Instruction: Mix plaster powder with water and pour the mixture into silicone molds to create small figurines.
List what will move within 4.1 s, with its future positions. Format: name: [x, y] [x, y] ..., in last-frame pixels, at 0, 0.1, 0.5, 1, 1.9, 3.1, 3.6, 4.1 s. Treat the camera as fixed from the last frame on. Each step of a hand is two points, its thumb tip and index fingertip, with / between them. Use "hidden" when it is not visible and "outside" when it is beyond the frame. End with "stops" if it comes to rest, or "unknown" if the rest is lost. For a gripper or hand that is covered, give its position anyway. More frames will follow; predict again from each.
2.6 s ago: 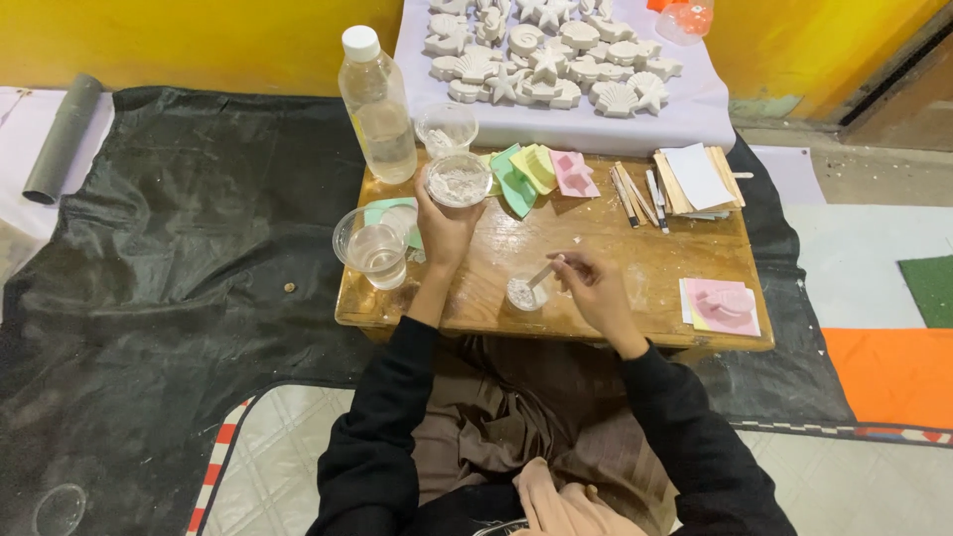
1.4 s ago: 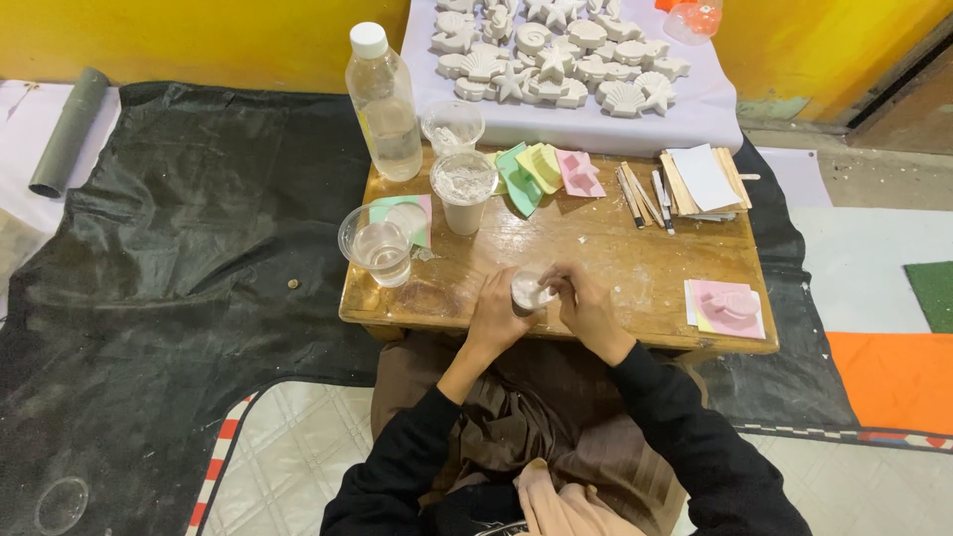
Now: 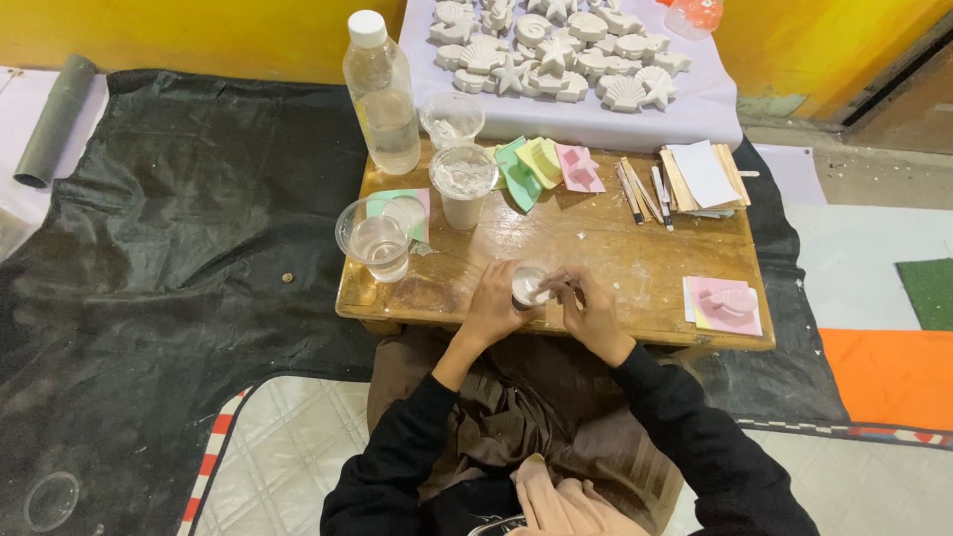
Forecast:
small clear mixing cup: [529, 289] [529, 287] [530, 287] [531, 285] [529, 288] [558, 292] stops
wooden stirring stick: [548, 286] [552, 290] [543, 280] [554, 281] [546, 283] [575, 286] [575, 291] [589, 292]
left hand: [541, 313]/[527, 268] [539, 315]/[527, 267] [543, 312]/[527, 269] [543, 312]/[526, 267] [539, 313]/[529, 269] [567, 317]/[557, 274] stops
right hand: [557, 277]/[552, 278] [561, 274]/[555, 277] [553, 263]/[544, 264] [563, 269]/[556, 272] [547, 273]/[547, 274] [586, 269]/[581, 276] [585, 278]/[580, 283] [595, 276]/[591, 284]

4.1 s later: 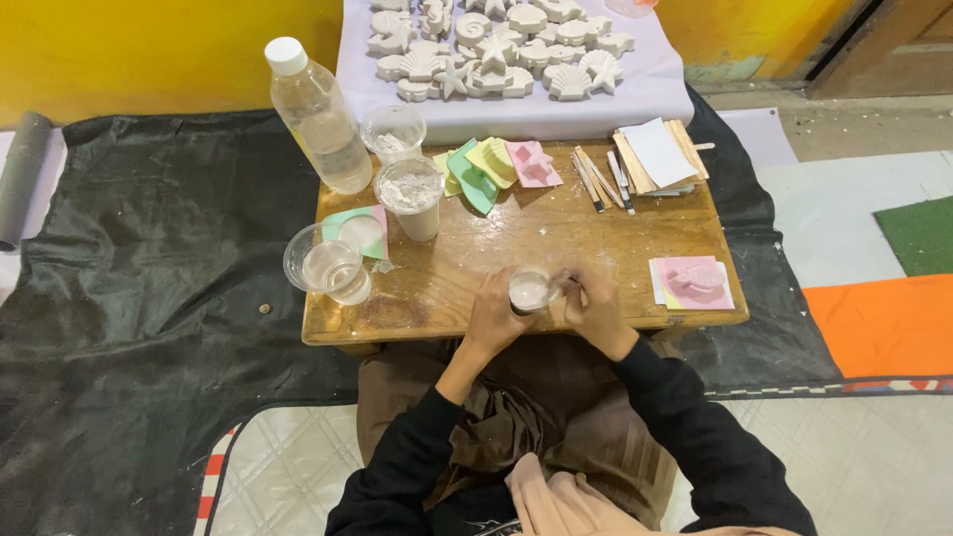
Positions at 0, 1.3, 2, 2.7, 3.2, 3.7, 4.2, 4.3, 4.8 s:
wooden stirring stick: [560, 289] [558, 264] [558, 264] [558, 264] [536, 283] [543, 294] [553, 295] [544, 295] [552, 296]
yellow silicone shell mold: [493, 162] [488, 131] [510, 230] [494, 254] stops
pink silicone starfish mold: [533, 164] [527, 135] [579, 237] [555, 251] stops
left hand: [539, 314]/[525, 274] [506, 148]/[508, 145] [488, 214]/[482, 214] [478, 267]/[477, 244] [542, 311]/[514, 276] [544, 317]/[518, 281] stops
right hand: [561, 274]/[558, 282] [538, 152]/[537, 144] [589, 225]/[590, 219] [599, 235]/[598, 220] [529, 279]/[524, 285] [528, 296]/[528, 297] [541, 300]/[544, 300] [532, 295]/[529, 300] [540, 294]/[540, 302]

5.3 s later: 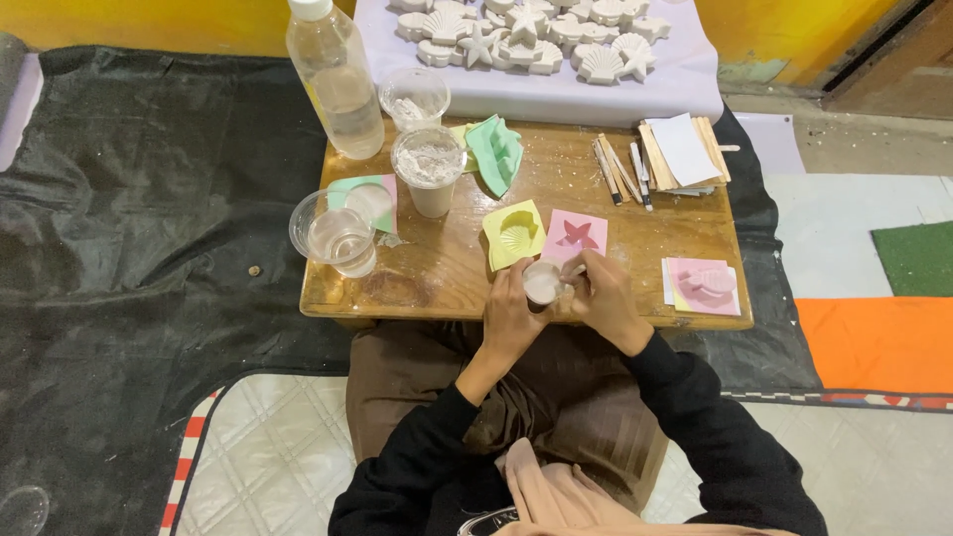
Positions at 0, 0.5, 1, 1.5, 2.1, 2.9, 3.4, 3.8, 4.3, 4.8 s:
clear plastic cup of plaster powder: [429, 171] [429, 171] [429, 171] [429, 171] [438, 153] [484, 206] [495, 234] [478, 232] stops
wooden stirring stick: [570, 274] [563, 269] [561, 266] [577, 254] hidden hidden [588, 261] stops
clear plastic spoon: hidden hidden hidden hidden hidden [543, 196] [569, 207] [610, 244] [603, 275] [602, 278]
left hand: [553, 307]/[530, 262] [553, 306]/[530, 263] [547, 305]/[530, 264] [553, 305]/[528, 263] [478, 173]/[394, 141] [512, 232]/[461, 175] [523, 266]/[477, 201] [507, 259]/[458, 197] stops
right hand: [565, 270]/[569, 279] [565, 257]/[566, 266] [561, 255]/[562, 265] [568, 255]/[573, 257] [478, 182]/[500, 117] [571, 180]/[568, 180] [620, 189]/[620, 189] [667, 228]/[664, 235] [639, 278]/[634, 282] [645, 271]/[641, 281]

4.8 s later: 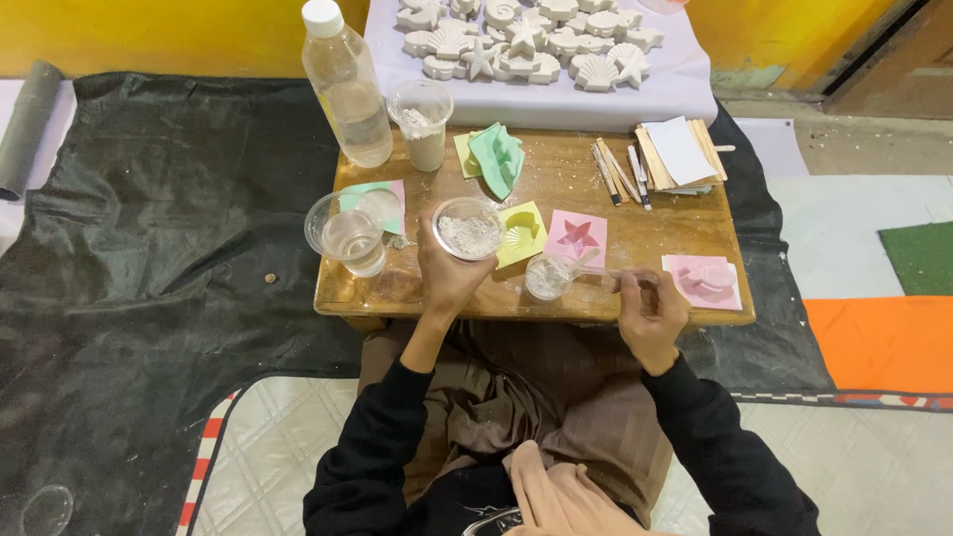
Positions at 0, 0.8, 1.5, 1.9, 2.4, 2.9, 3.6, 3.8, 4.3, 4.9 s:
clear plastic cup of plaster powder: [468, 234] [458, 223] [418, 162] [430, 175] stops
wooden stirring stick: [579, 262] [579, 262] [579, 262] [563, 272] [563, 279] stops
clear plastic spoon: [587, 274] [481, 216] hidden hidden hidden hidden hidden hidden hidden hidden
left hand: [495, 258]/[445, 199] [488, 246]/[442, 190] [453, 173]/[386, 136] [553, 321]/[525, 257] [564, 308]/[536, 267] stops
right hand: [626, 266]/[623, 276] [492, 204]/[480, 208] [584, 263]/[597, 230] [576, 262]/[564, 262] [580, 270]/[565, 268] [575, 271]/[569, 275] [563, 271]/[556, 279] [580, 269]/[569, 273] [577, 263]/[569, 269] [571, 272]/[561, 274]

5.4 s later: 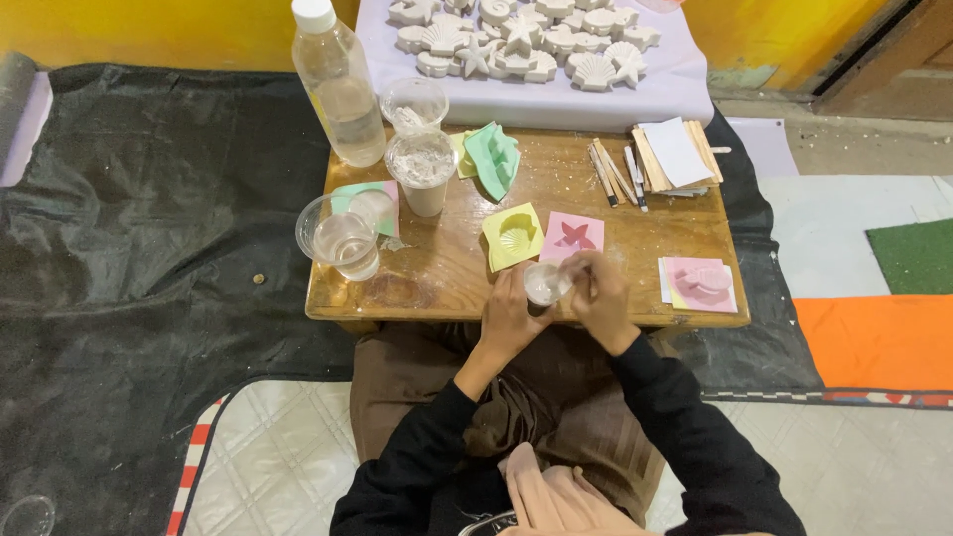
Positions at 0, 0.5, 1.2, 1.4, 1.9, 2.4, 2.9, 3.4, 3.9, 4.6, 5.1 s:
right hand: [578, 264]/[571, 274] [573, 262]/[565, 269] [579, 261]/[566, 269] [561, 261]/[552, 272] [568, 250]/[554, 254] [561, 258]/[551, 259] [578, 258]/[566, 267] [560, 262]/[551, 273] [555, 264]/[548, 273] [575, 267]/[566, 273] [571, 269]/[563, 276]

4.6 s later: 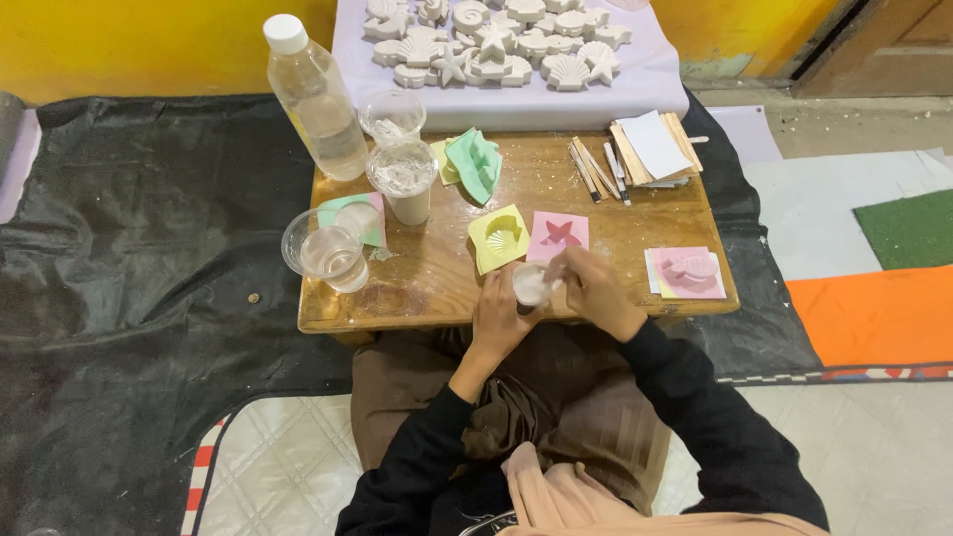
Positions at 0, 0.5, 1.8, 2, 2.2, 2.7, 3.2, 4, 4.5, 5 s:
wooden stirring stick: [551, 275] [546, 281] [550, 270] [554, 280] [546, 273] [546, 264] [542, 265] [543, 279] [531, 261] [520, 275]
left hand: [543, 310]/[521, 269] [542, 310]/[520, 270] [546, 310]/[522, 271] [547, 310]/[522, 271] [546, 311]/[522, 271] [546, 310]/[522, 271] [546, 309]/[524, 270] [542, 311]/[523, 270] [545, 256]/[540, 238] [525, 251]/[524, 249]
right hand: [559, 267]/[550, 273] [554, 269]/[547, 277] [566, 259]/[551, 268] [560, 270]/[551, 278] [559, 252]/[545, 261] [564, 248]/[551, 260] [537, 257]/[537, 257] [540, 271]/[539, 268] [549, 252]/[533, 236] [628, 194]/[608, 179]

